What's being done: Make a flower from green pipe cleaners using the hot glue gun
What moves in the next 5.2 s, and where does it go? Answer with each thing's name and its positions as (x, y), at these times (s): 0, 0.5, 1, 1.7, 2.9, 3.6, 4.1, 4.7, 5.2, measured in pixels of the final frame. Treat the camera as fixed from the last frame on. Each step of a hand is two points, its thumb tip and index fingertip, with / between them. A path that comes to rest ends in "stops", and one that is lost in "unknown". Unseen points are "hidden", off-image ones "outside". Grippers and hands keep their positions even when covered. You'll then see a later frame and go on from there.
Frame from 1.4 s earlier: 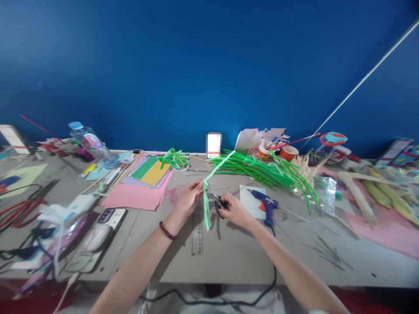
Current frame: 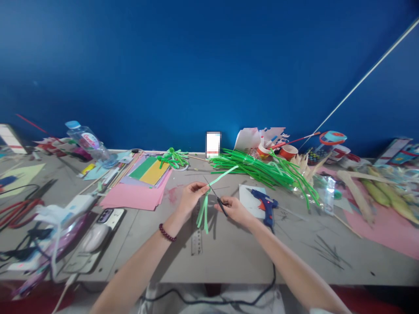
light green pipe cleaner bundle with wound head: (206, 201) (206, 201) (207, 199) (205, 196) (220, 201) (220, 193) (220, 196) (220, 197) (222, 199)
black-handled scissors: (219, 200) (219, 200) (221, 197) (222, 197) (222, 208) stops
single light green pipe cleaner piece: (223, 174) (219, 176) (215, 172) stops
left hand: (210, 188)/(206, 187) (209, 188)/(206, 188) (208, 187)/(205, 186) (206, 185)/(203, 183) (212, 192)/(209, 190) (216, 195)/(215, 195) (218, 197)/(217, 195) (218, 198)/(219, 195) (222, 202)/(223, 195)
right hand: (213, 207)/(222, 211) (213, 205)/(224, 211) (215, 200)/(225, 209) (220, 201)/(227, 208) (224, 198)/(222, 197) (226, 196)/(221, 195) (226, 198)/(221, 196) (226, 200)/(219, 192) (227, 203)/(219, 193)

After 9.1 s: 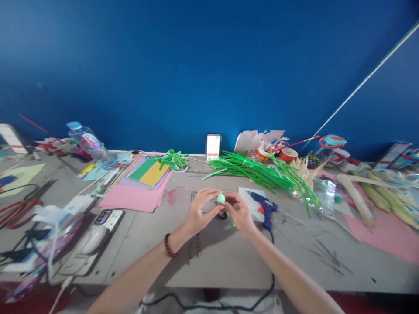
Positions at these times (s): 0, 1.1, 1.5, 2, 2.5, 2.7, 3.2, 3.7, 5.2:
light green pipe cleaner bundle with wound head: (221, 200) (218, 209) (218, 209) (217, 210) (217, 211) (217, 209) (217, 210) (217, 212) (212, 209)
left hand: (221, 207)/(223, 194) (217, 198)/(217, 193) (219, 200)/(219, 194) (221, 203)/(221, 197) (221, 203)/(218, 197) (221, 203)/(218, 197) (221, 202)/(217, 197) (221, 204)/(218, 200) (220, 199)/(217, 191)
right hand: (223, 202)/(223, 198) (222, 201)/(219, 195) (223, 201)/(221, 198) (226, 200)/(224, 197) (226, 200)/(222, 199) (225, 201)/(220, 198) (237, 200)/(231, 194) (225, 209)/(222, 202) (226, 208)/(220, 202)

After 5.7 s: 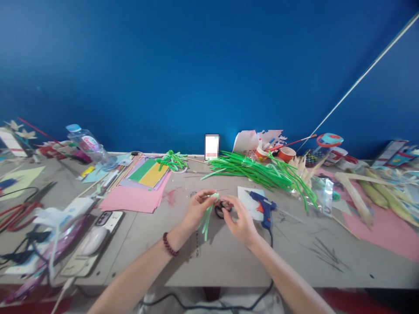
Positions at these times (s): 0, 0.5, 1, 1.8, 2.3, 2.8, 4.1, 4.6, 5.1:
light green pipe cleaner bundle with wound head: (211, 208) (211, 210) (212, 212) (212, 215) stops
blue hot glue gun: (265, 205) (266, 205) (267, 205) (261, 201) (255, 203) (250, 207) stops
left hand: (217, 198)/(215, 193) (217, 198)/(216, 193) (218, 200)/(218, 196) (220, 202)/(220, 202) (220, 204)/(217, 202) (221, 204)/(219, 201) (221, 206)/(219, 204) stops
right hand: (228, 209)/(223, 199) (264, 211)/(272, 227) (266, 210)/(273, 225) (258, 210)/(258, 214) (253, 218)/(252, 217) (249, 223)/(247, 223) (252, 224)/(251, 225) (252, 225)/(253, 228) (254, 225)/(262, 231)

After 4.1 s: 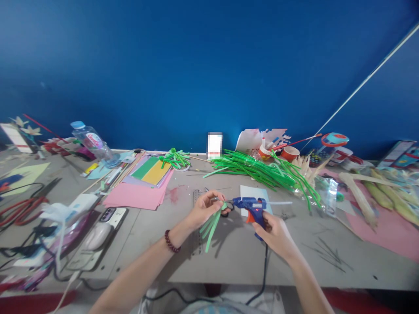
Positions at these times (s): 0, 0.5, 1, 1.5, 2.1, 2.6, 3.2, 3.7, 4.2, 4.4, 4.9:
light green pipe cleaner bundle with wound head: (216, 216) (216, 216) (216, 216) (217, 216) (217, 216) (217, 215) (217, 215) (216, 213) (211, 207) stops
blue hot glue gun: (254, 207) (255, 207) (256, 207) (259, 209) (260, 212) (262, 211) (259, 209) (260, 208) (253, 191) (251, 191) (248, 195)
left hand: (224, 204)/(222, 202) (223, 204)/(220, 202) (224, 204)/(221, 203) (224, 204)/(222, 202) (224, 204)/(222, 202) (223, 202)/(221, 201) (222, 203)/(221, 200) (222, 201)/(219, 199) (217, 194)/(213, 192) stops
right hand: (254, 223)/(253, 224) (255, 224)/(256, 226) (256, 223)/(265, 229) (264, 225)/(266, 227) (268, 225)/(261, 217) (268, 225)/(263, 218) (263, 224)/(260, 217) (256, 224)/(256, 221) (251, 208)/(248, 207) (249, 206)/(242, 200) (245, 207)/(240, 207)

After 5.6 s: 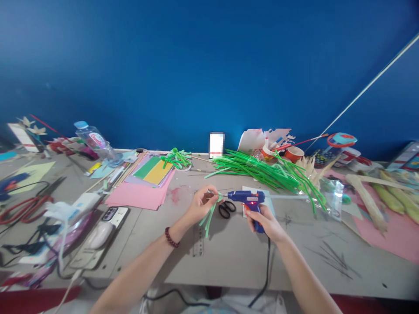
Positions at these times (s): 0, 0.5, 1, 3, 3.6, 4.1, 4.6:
blue hot glue gun: (251, 199) (251, 200) (252, 200) hidden (273, 211) (275, 207) (255, 205)

